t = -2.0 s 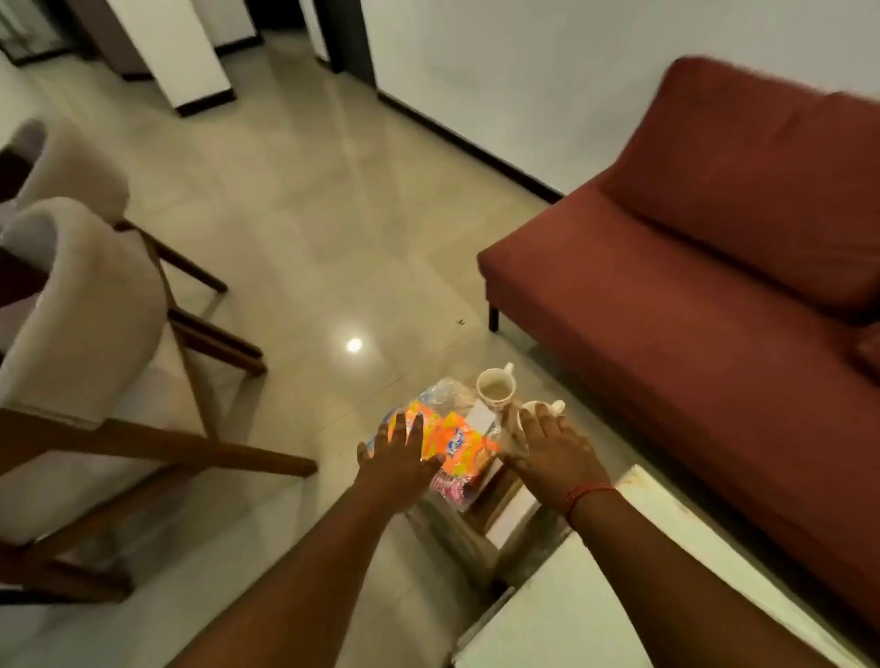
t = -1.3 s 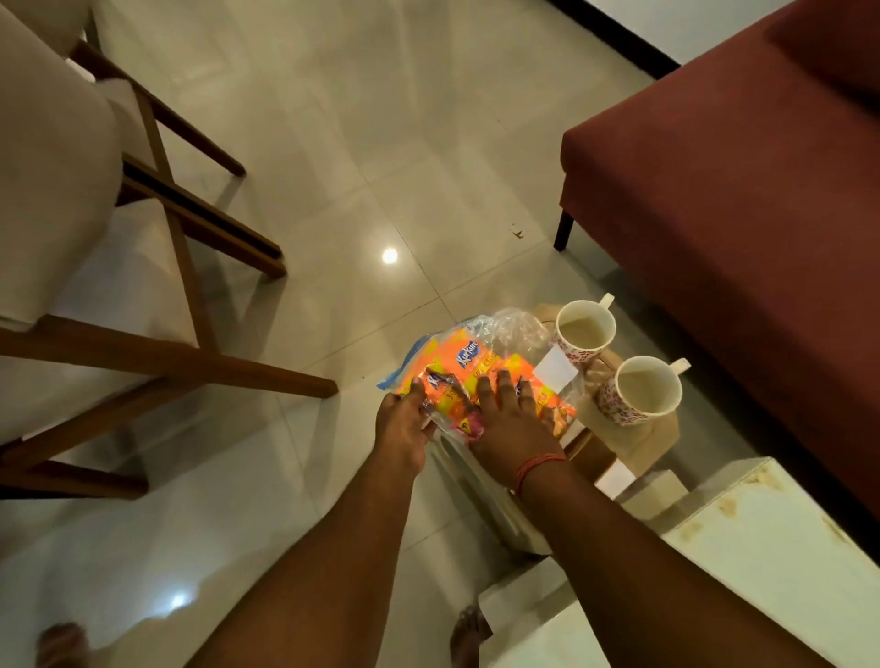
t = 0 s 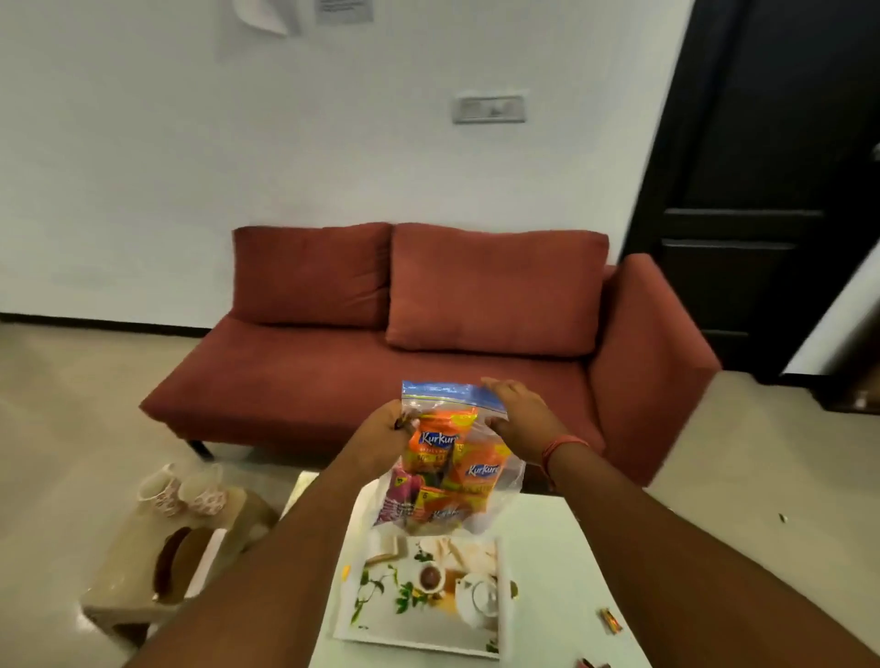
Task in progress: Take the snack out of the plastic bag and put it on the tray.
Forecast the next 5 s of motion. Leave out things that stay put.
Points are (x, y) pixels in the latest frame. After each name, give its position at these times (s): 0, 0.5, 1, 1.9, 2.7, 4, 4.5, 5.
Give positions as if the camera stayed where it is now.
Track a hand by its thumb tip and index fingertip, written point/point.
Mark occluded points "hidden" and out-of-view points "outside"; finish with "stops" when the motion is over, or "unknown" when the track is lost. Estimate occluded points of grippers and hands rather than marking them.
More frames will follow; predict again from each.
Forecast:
clear zip bag with blue seal: (451, 457) (464, 471) (413, 447) (448, 516) (373, 511) (416, 563) (381, 546) (369, 544)
orange Kurkure snack packet: hidden hidden hidden hidden (481, 555) hidden (435, 567) hidden
orange Kurkure snack packet: hidden hidden hidden hidden hidden hidden (445, 517) (444, 562)
pink and green snack packet: (400, 496) (435, 520) (397, 501) hidden hidden (390, 550) (358, 556) (345, 553)
left hand: (414, 425)/(430, 416) (447, 432)/(455, 437) (382, 424)/(384, 426) (397, 469)/(405, 474) (333, 490)/(334, 492) (374, 519)/(376, 520) (337, 516)/(337, 526) (329, 518)/(330, 526)
right hand: (485, 419)/(483, 380) (499, 395)/(497, 409) (456, 425)/(454, 423) (430, 551)/(424, 509) (479, 553)/(479, 543) (416, 566)/(414, 559) (462, 522)/(464, 515) (447, 568)/(452, 576)

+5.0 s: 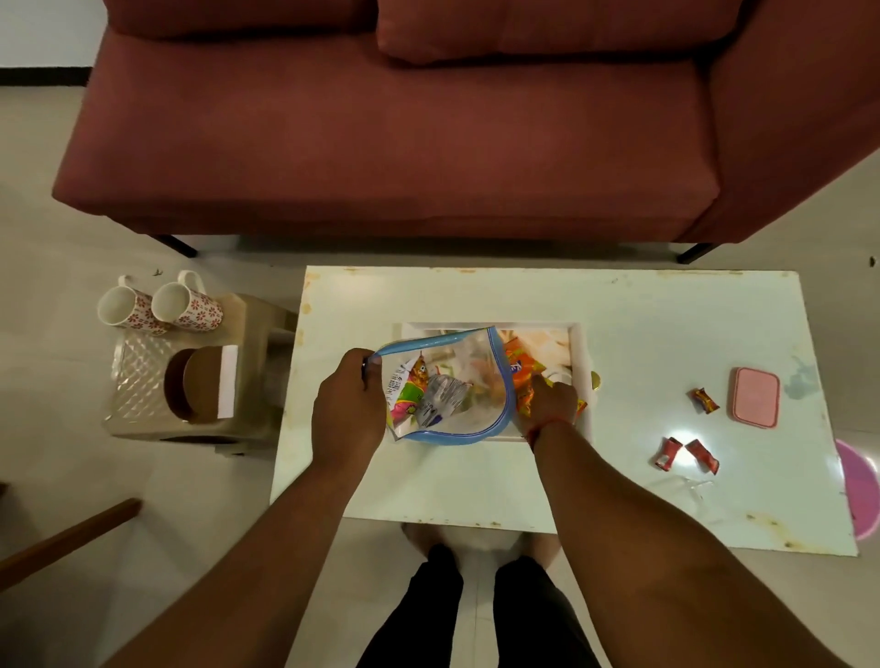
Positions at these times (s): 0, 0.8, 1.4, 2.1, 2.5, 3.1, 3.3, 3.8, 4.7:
clear zip bag with blue seal: (444, 386) (464, 403) (405, 373) (453, 391) (490, 399) (427, 388) (420, 387) (393, 396) (602, 216)
orange Kurkure snack packet: (529, 375) (550, 405) stops
orange Kurkure snack packet: hidden hidden hidden hidden hidden (471, 378) (564, 370) (497, 386) (482, 392)
pink and green snack packet: (406, 390) (489, 369) (556, 352) (511, 337) stops
left hand: (374, 355)/(376, 361) (404, 341)/(403, 331) (336, 345)/(342, 353) (391, 346)/(395, 354) (429, 336)/(431, 331) (369, 348)/(372, 354) (337, 359)/(344, 365) (311, 362)/(323, 370) (382, 60)/(468, 102)
right hand: (531, 379)/(533, 383) (418, 369)/(417, 357) (550, 340)/(573, 333) (537, 327)/(534, 324) (458, 391)/(452, 371) (521, 371)/(506, 340) (592, 375)/(591, 354) (517, 387)/(522, 367) (801, 203)/(794, 201)

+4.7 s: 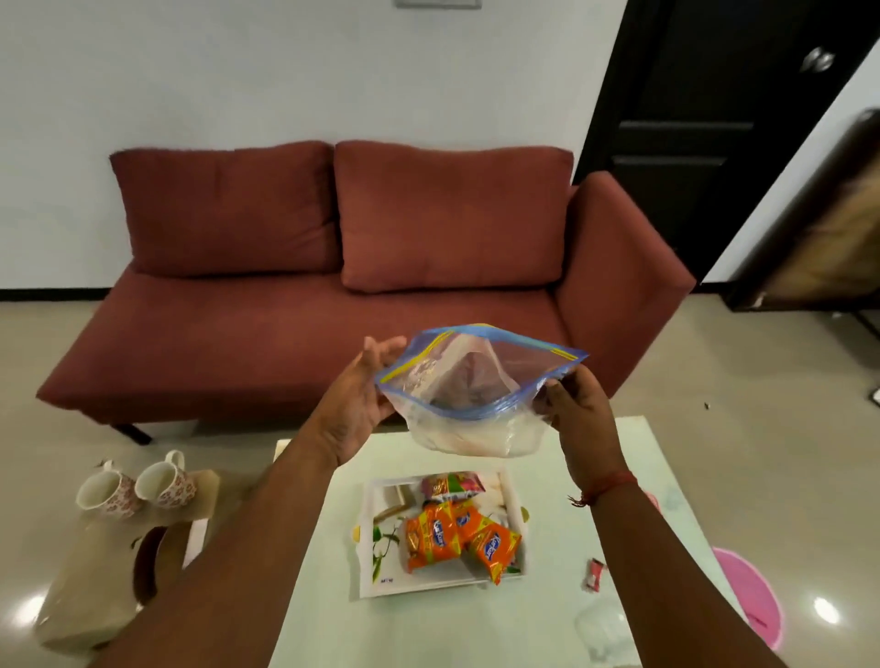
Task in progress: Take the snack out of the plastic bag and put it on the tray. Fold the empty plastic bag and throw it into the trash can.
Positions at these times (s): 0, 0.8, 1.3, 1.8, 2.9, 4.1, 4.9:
clear zip bag with blue seal: (476, 390) (589, 375) (575, 355) (509, 378) (560, 353) (745, 374) (844, 461)
left hand: (389, 344)/(416, 348) (516, 354)/(531, 363) (527, 354)/(504, 296) (442, 320)/(436, 332) (529, 329)/(537, 304) (769, 364)/(734, 324) (838, 446)/(830, 428)
right hand: (552, 380)/(546, 380) (672, 342)/(666, 337) (649, 355)/(656, 300) (614, 338)/(614, 354) (594, 343)/(583, 317) (770, 365)/(780, 338) outside/(877, 468)

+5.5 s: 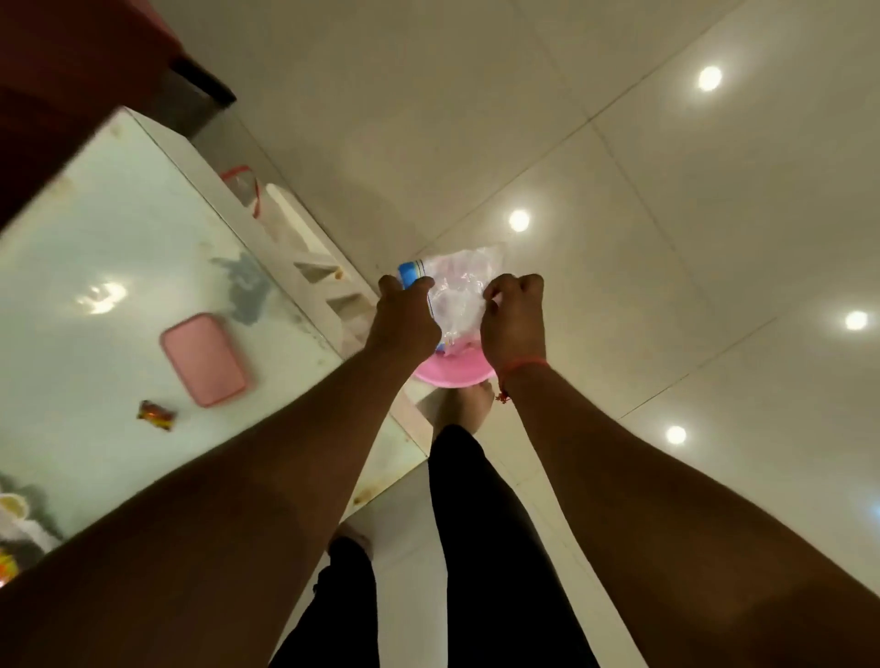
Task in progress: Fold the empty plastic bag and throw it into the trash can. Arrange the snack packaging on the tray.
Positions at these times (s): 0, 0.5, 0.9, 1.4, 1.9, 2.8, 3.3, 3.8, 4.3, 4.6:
left hand: (424, 326)/(426, 285) (449, 340)/(438, 338) (441, 328)/(434, 308) (198, 416)/(149, 353) outside outside (2, 615)/outside (33, 601)/outside outside outside
right hand: (501, 315)/(488, 303) (464, 331)/(470, 311) (450, 331)/(451, 292) (256, 378)/(262, 313) outside outside/(2, 549) (26, 537)/(0, 494) (32, 531)/(20, 485) outside outside

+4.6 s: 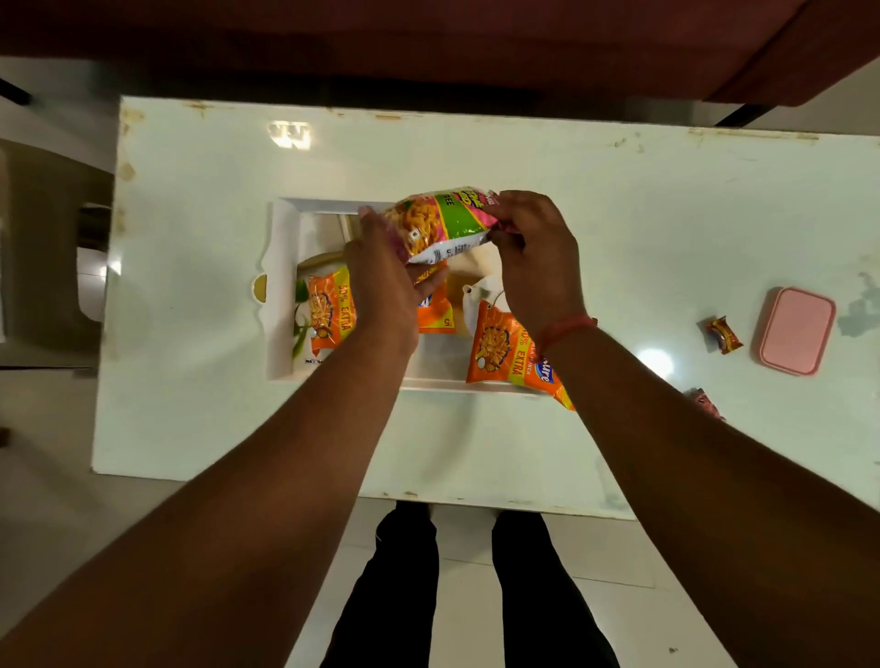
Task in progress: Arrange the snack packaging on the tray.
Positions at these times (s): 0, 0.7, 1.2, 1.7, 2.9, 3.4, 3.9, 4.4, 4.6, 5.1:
orange Kurkure snack packet: (432, 303) (432, 303) (432, 303) (432, 303) (432, 303) (432, 303) (432, 303) (432, 303) (432, 303) (393, 263)
orange Kurkure snack packet: (331, 309) (331, 309) (331, 309) (363, 302) (403, 351) (474, 344) (493, 345) stops
pink and green snack packet: (440, 225) (550, 243) (557, 240) (540, 252) stops
left hand: (378, 215)/(398, 225) (516, 248)/(505, 221) (502, 244)/(493, 211) (311, 291)/(316, 265) (339, 317)/(347, 332) (425, 323)/(426, 321) (465, 344)/(453, 316) (396, 308)/(383, 295) (346, 301)/(331, 303) (375, 300)/(382, 298)
right hand: (509, 233)/(490, 210) (591, 233)/(605, 207) (607, 219)/(620, 190) (383, 300)/(394, 291) (439, 329)/(446, 355) (517, 322)/(525, 339) (524, 331)/(537, 320) (507, 312)/(526, 284) (416, 296)/(430, 260) (396, 289)/(416, 284)

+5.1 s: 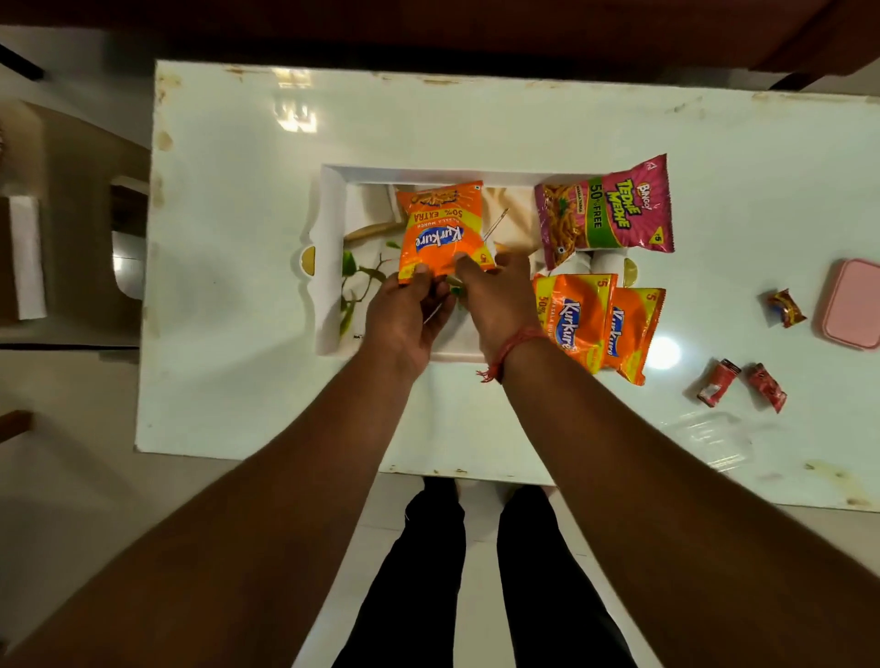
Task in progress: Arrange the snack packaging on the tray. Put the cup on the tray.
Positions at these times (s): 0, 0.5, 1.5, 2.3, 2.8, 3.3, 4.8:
orange Kurkure snack packet: (444, 234) (524, 216) (539, 218) (554, 217) stops
white mug with red floral pattern: hidden hidden hidden outside outside outside (349, 128)
white mug with red floral pattern: hidden hidden hidden outside outside outside (381, 251)
left hand: (432, 271)/(438, 270) (470, 250)/(455, 225) (487, 226)/(482, 184) (372, 263)/(331, 209) (186, 260)/(145, 199) outside (334, 195)/(379, 159)
right hand: (457, 259)/(472, 255) (565, 214)/(564, 203) (566, 206)/(576, 171) (404, 268)/(430, 200) (201, 238)/(237, 169) outside (353, 291)/(393, 213)

